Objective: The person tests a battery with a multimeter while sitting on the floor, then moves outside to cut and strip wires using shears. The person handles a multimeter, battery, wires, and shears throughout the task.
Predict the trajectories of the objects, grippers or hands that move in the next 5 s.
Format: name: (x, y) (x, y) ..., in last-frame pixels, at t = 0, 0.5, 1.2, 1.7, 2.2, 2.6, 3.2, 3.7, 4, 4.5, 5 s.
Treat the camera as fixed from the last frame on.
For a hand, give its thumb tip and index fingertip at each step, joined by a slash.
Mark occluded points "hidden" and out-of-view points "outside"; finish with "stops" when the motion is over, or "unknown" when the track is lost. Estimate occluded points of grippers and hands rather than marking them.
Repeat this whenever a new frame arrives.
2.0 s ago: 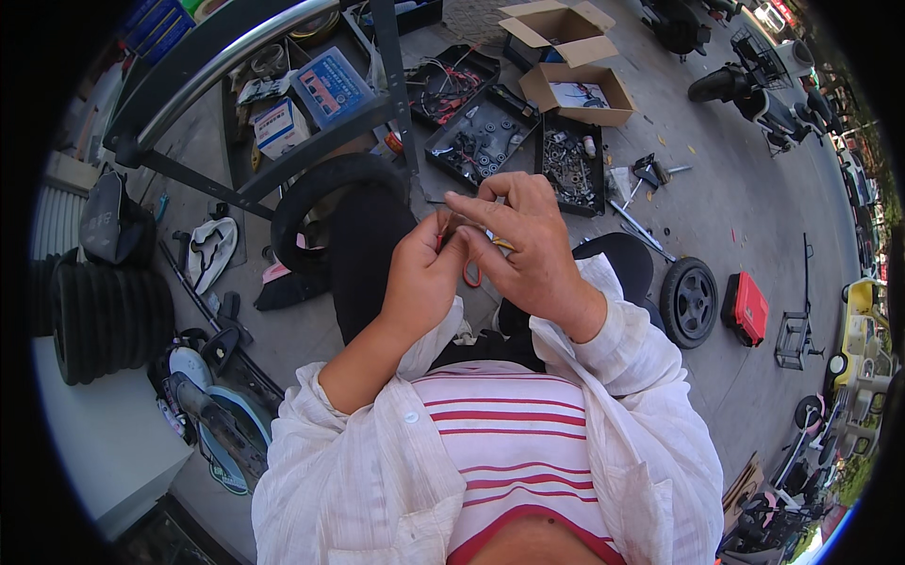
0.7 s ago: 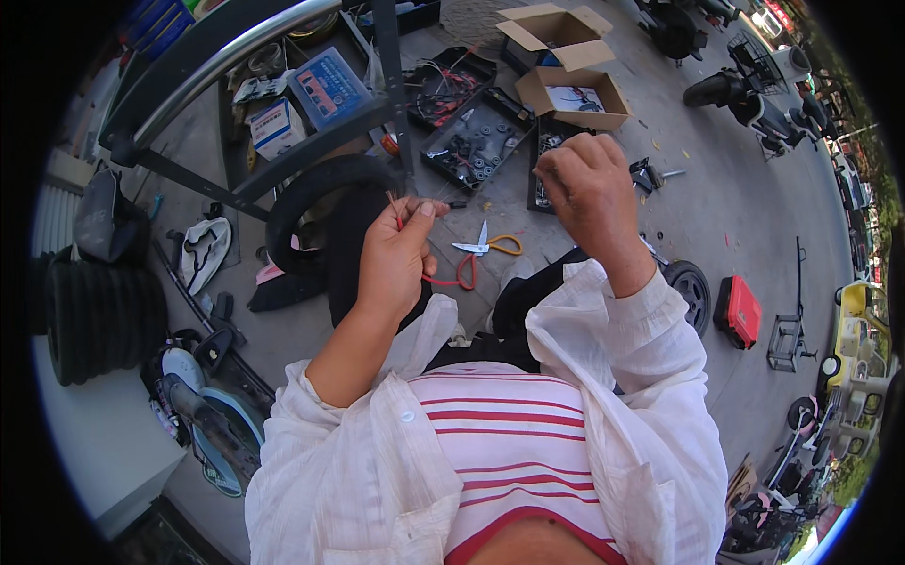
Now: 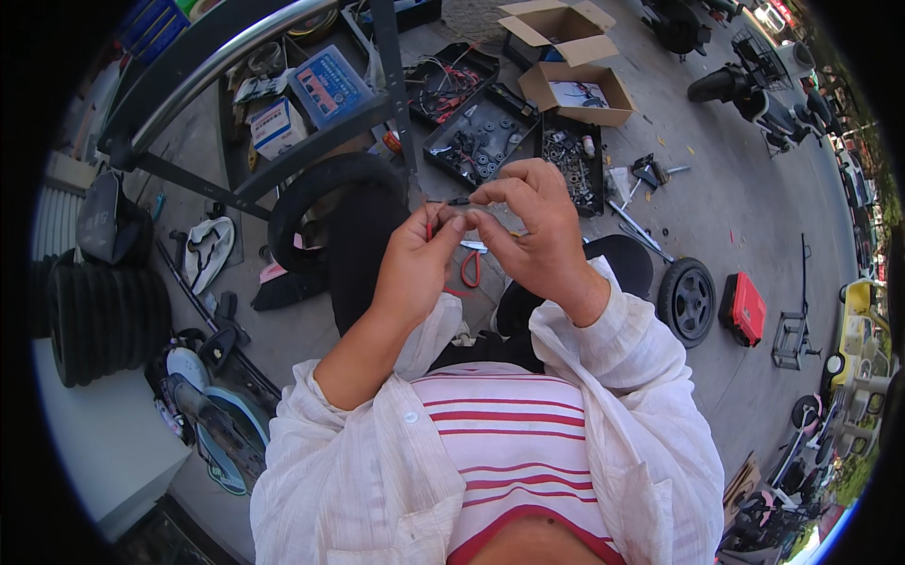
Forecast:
left hand: (460, 217)/(466, 219) (469, 232)/(478, 234) (441, 211)/(447, 216) (459, 216)/(465, 224) (467, 235)/(480, 229) (472, 237)/(483, 232) (460, 234)/(469, 232) (465, 240)/(467, 236) (462, 240)/(467, 234) (463, 247)/(463, 250) (463, 247)/(460, 251)
right hand: (482, 219)/(482, 199) (470, 228)/(470, 213) (529, 207)/(533, 200) (484, 225)/(486, 209) (465, 234)/(458, 208) (474, 225)/(472, 217) (486, 210)/(478, 191) (473, 225)/(465, 201) (465, 233)/(467, 216) (471, 238)/(473, 229) (508, 165)/(518, 160)

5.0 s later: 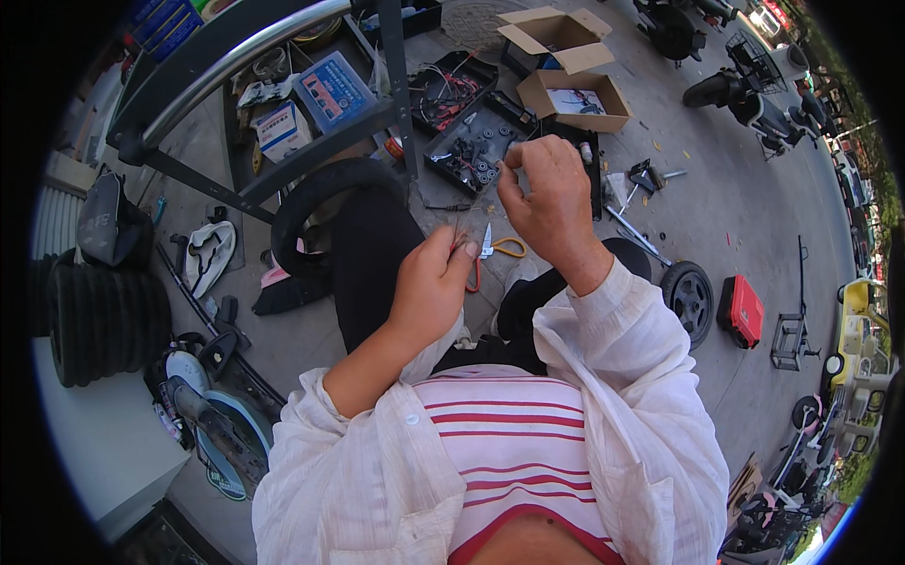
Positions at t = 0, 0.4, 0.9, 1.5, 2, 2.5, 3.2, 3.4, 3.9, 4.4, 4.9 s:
red wire with bare copper strands: (454, 250) (424, 260) (443, 263) (432, 241) (436, 247) (439, 244) (455, 248) (457, 263) (443, 256) (432, 243) (447, 236)
left hand: (467, 247)/(464, 251) (437, 217)/(448, 221) (455, 215)/(462, 221) (461, 222)/(463, 227) (468, 235)/(472, 237) (467, 238)/(479, 226) (474, 250)/(482, 245) (474, 257)/(477, 261) (455, 215)/(459, 221) (457, 220)/(459, 226) (469, 227)/(482, 216)
right hand: (511, 167)/(521, 163) (568, 161)/(575, 157) (492, 231)/(489, 217) (484, 233)/(489, 222) (486, 248)/(483, 231) (475, 245)/(455, 206) (473, 235)/(477, 228) (519, 168)/(527, 162) (492, 235)/(498, 226) (483, 227)/(486, 216) (474, 239)/(466, 206)

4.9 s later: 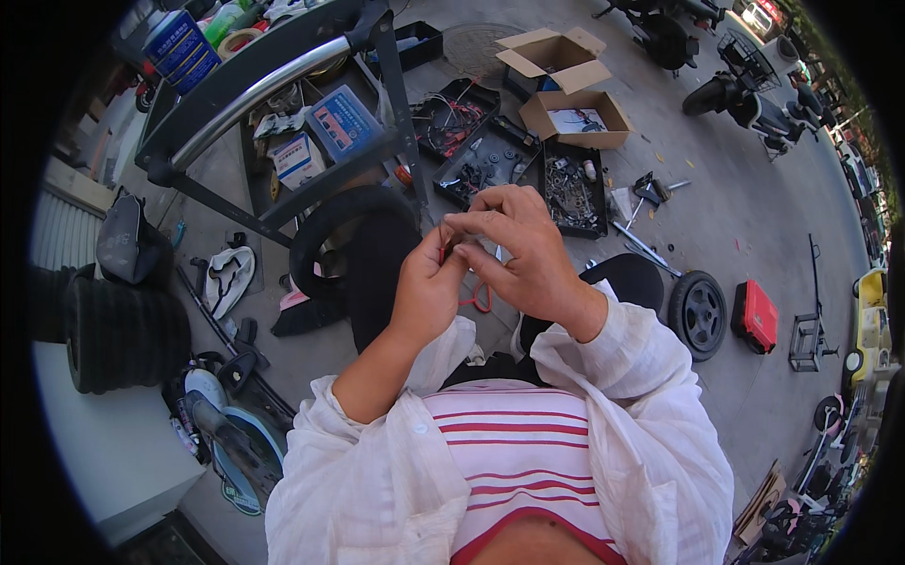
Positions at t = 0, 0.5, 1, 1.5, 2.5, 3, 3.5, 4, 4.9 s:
red wire with bare copper strands: (445, 251) (499, 173) (482, 156) (499, 156) (501, 135) (468, 157) (488, 159) (492, 139) (473, 157)
left hand: (467, 242)/(478, 233) (516, 176)/(514, 180) (492, 109)/(496, 117) (515, 120)/(514, 125) (514, 138)/(517, 144) (491, 133)/(492, 142) (500, 119)/(501, 128) (512, 131)/(514, 135) (490, 124)/(492, 132)
right hand: (469, 252)/(459, 222) (529, 158)/(535, 153) (580, 120)/(583, 115) (535, 123)/(539, 120) (524, 127)/(528, 122) (636, 97)/(640, 97) (519, 127)/(524, 123) (527, 119)/(526, 108) (630, 99)/(634, 98)

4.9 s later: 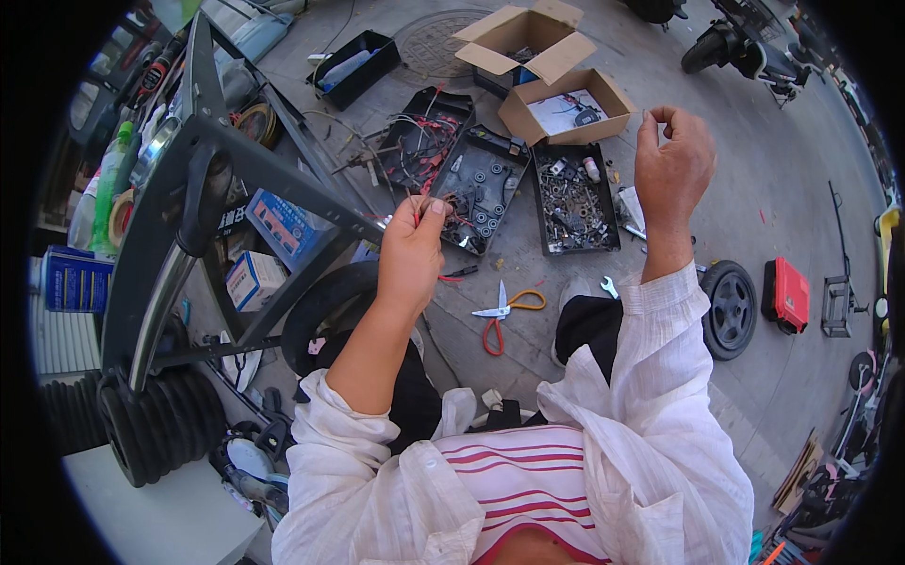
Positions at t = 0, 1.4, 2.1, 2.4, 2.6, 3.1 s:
red wire with bare copper strands: (430, 254) (450, 225) (436, 267) (455, 268) (454, 269) (452, 222)
left hand: (442, 201)/(448, 209) (474, 210)/(484, 202) (438, 194)/(443, 201) (457, 196)/(462, 201) (459, 197)/(464, 202) (469, 206)/(476, 206)
right hand: (632, 122)/(638, 120) (473, 215)/(470, 196) (571, 147)/(579, 146) (481, 206)/(487, 200) (482, 200)/(490, 194) (473, 214)/(466, 187)

